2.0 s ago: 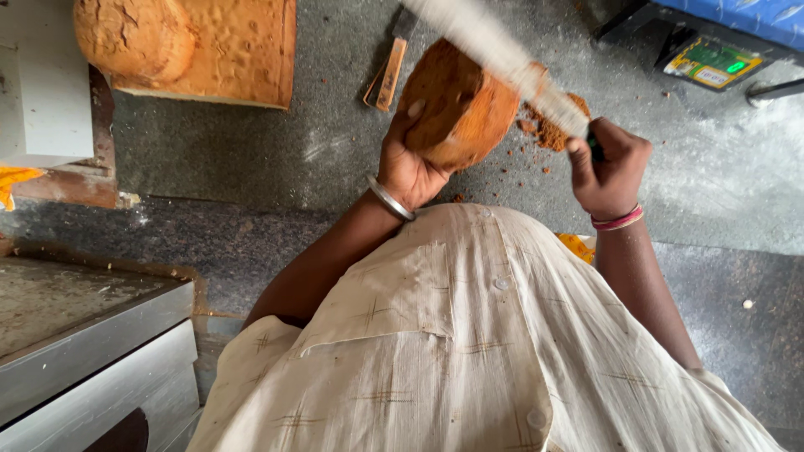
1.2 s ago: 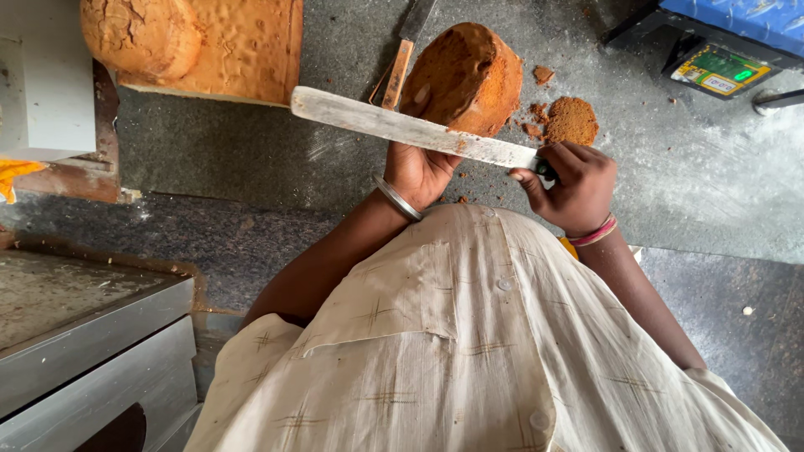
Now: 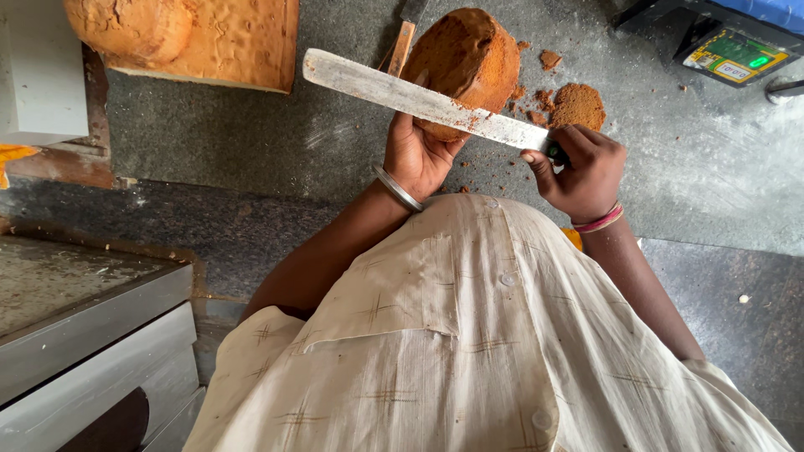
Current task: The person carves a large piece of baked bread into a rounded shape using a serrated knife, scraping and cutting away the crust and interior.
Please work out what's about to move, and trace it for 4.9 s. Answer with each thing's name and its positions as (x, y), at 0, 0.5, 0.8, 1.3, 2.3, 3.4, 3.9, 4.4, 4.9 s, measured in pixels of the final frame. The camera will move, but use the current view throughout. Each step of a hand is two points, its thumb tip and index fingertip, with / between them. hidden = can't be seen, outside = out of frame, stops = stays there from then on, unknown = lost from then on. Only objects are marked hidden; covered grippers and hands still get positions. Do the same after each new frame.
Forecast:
long green-handled serrated knife: (446, 112) (551, 60) (433, 111) (491, 82) (507, 112) (636, 160) (598, 160) (562, 155) (555, 149)
round bread with trimmed top: (460, 72) (446, 71) (458, 70) (451, 80) (491, 114) (498, 97) (468, 93) (462, 100) (463, 106)
left hand: (407, 94)/(443, 88) (398, 83)/(434, 71) (401, 91)/(439, 89) (405, 89)/(438, 81) (460, 87)/(479, 89) (468, 76)/(484, 84) (439, 74)/(454, 83) (433, 81)/(447, 89) (436, 89)/(448, 96)
right hand: (518, 151)/(552, 154) (582, 121)/(606, 145) (516, 151)/(547, 158) (559, 139)/(587, 160) (550, 197)/(565, 207) (606, 195)/(572, 212) (576, 226)/(549, 244) (555, 235)/(533, 255) (541, 227)/(523, 250)

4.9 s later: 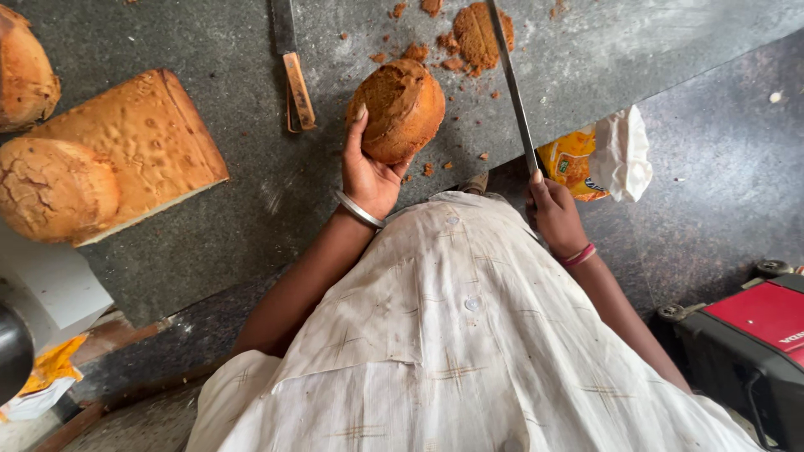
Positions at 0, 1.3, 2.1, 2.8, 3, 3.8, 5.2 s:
long green-handled serrated knife: (514, 90) (498, 79) (528, 74) (505, 78) (540, 66) (515, 70) (520, 3)
round bread with trimmed top: (396, 110) (397, 117) (402, 112) (402, 111) (403, 108) (399, 111) (170, 149)
left hand: (359, 115)/(380, 106) (362, 117)/(383, 110) (365, 113)/(390, 104) (366, 110)/(388, 102) (367, 110)/(391, 102) (364, 113)/(388, 103) (162, 141)/(139, 133)
right hand: (538, 175)/(532, 204) (521, 164)/(521, 188) (546, 161)/(533, 185) (529, 156)/(523, 183) (554, 150)/(535, 174) (542, 155)/(528, 181) (557, 115)/(544, 145)

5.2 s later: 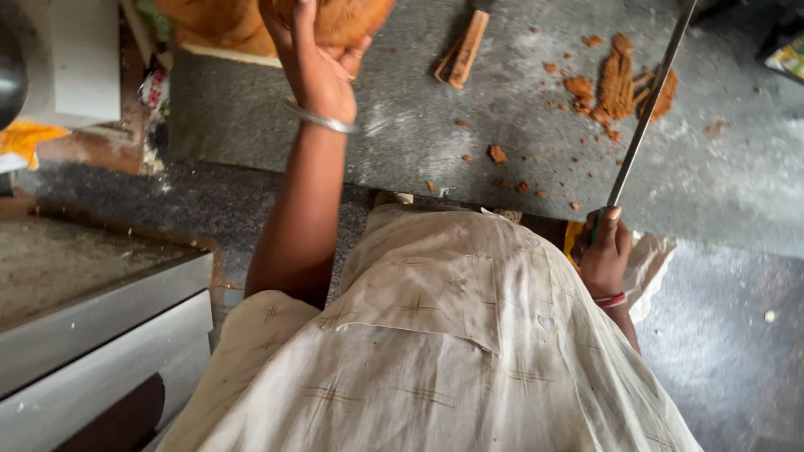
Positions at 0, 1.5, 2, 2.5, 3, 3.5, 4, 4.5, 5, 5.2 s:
long green-handled serrated knife: (651, 103) (624, 67) (627, 40) (609, 58) (612, 59) (518, 75) (528, 119) (492, 55) (555, 116) (531, 83)
round bread with trimmed top: (333, 15) outside outside stops
round bread with cracked domed top: (211, 15) (211, 15) (247, 25) (248, 11) (510, 29) (602, 75) (556, 50) (518, 48) (580, 77) (628, 79)
left hand: (303, 3)/outside outside (221, 1)/(198, 0) (208, 14)/(204, 3) (424, 53)/(436, 10) (513, 98)/(514, 59) (480, 96)/(468, 43) (473, 89)/(447, 40) (498, 114)/(493, 43) (528, 115)/(510, 51)
right hand: (620, 210)/(590, 227) (623, 165)/(600, 191) (636, 147)/(612, 175) (611, 163)/(592, 187) (620, 175)/(619, 179) (584, 183)/(598, 186) (593, 200)/(613, 207) (571, 143)/(597, 162) (601, 180)/(621, 195) (590, 177)/(613, 194)

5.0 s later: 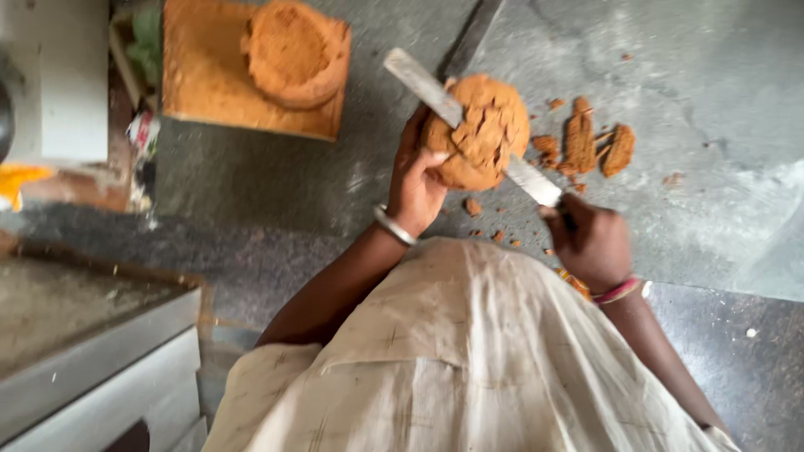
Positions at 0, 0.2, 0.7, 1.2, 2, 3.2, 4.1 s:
long green-handled serrated knife: (496, 153) (472, 125) (508, 164) (572, 161) (470, 147) (498, 135) (587, 147)
round bread with cracked domed top: (475, 131) (489, 139) (494, 153) (492, 139) (480, 130) stops
left hand: (441, 153)/(435, 92) (468, 153)/(450, 98) (473, 155)/(467, 113) (467, 141)/(460, 98) (447, 138)/(440, 96) (448, 147)/(446, 96) (443, 136)/(445, 90)
right hand: (539, 209)/(559, 222) (529, 207)/(552, 221) (537, 228)/(553, 247) (584, 226)/(586, 246) (526, 222)/(535, 244) (542, 205)/(556, 229) (587, 213)/(574, 251)

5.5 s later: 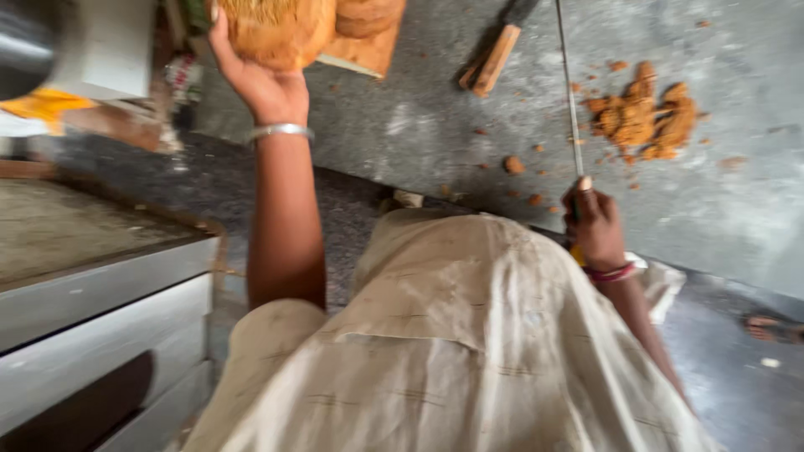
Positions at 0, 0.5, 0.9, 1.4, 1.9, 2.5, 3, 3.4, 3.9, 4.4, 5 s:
long green-handled serrated knife: (570, 90) (568, 102) (578, 106) (563, 80) (558, 62) (546, 82) (540, 88) (638, 52) (653, 36) (662, 37) (636, 31)
round bread with cracked domed top: (276, 23) (245, 7) outside hidden hidden hidden outside stops
wooden-handled knife: (519, 13) (519, 13) (519, 13) (519, 13) (519, 13) (484, 27) (527, 6) outside outside outside (546, 3)
left hand: (215, 31)/outside outside/(193, 2) (192, 3)/(179, 1) (201, 29)/(172, 28) (436, 73)/(395, 39) (467, 66)/(456, 56) (451, 80)/(444, 72) (459, 84)/(453, 72) (463, 86)/(455, 69) stops
right hand: (585, 179)/(569, 210) (580, 182)/(558, 214) (578, 190)/(555, 220) (574, 160)/(552, 192) (568, 141)/(552, 173) (553, 140)/(541, 170) (565, 161)/(574, 180) (655, 127)/(658, 157) (687, 104)/(699, 142) (708, 99)/(722, 137) (680, 110)/(695, 134)

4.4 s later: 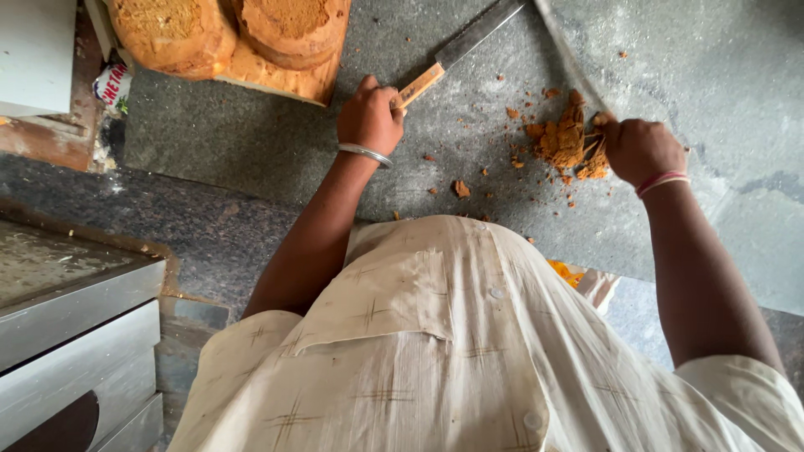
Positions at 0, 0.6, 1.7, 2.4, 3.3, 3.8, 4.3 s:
long green-handled serrated knife: (572, 65) (550, 60) (483, 107) (570, 37) (474, 115) (462, 121) (508, 104)
wooden-handled knife: (474, 35) (464, 39) (457, 22) (473, 20) (484, 18) (469, 29) (447, 31)
left hand: (398, 111)/(393, 99) (398, 110)/(391, 95) (394, 108)/(381, 94) (395, 98)/(389, 90) (396, 102)/(387, 84) stops
right hand: (615, 116)/(631, 149) (594, 127)/(610, 147) (529, 165)/(536, 194) (603, 102)/(618, 134) (505, 183)/(519, 200) (491, 195)/(507, 203) (512, 191)/(527, 208)

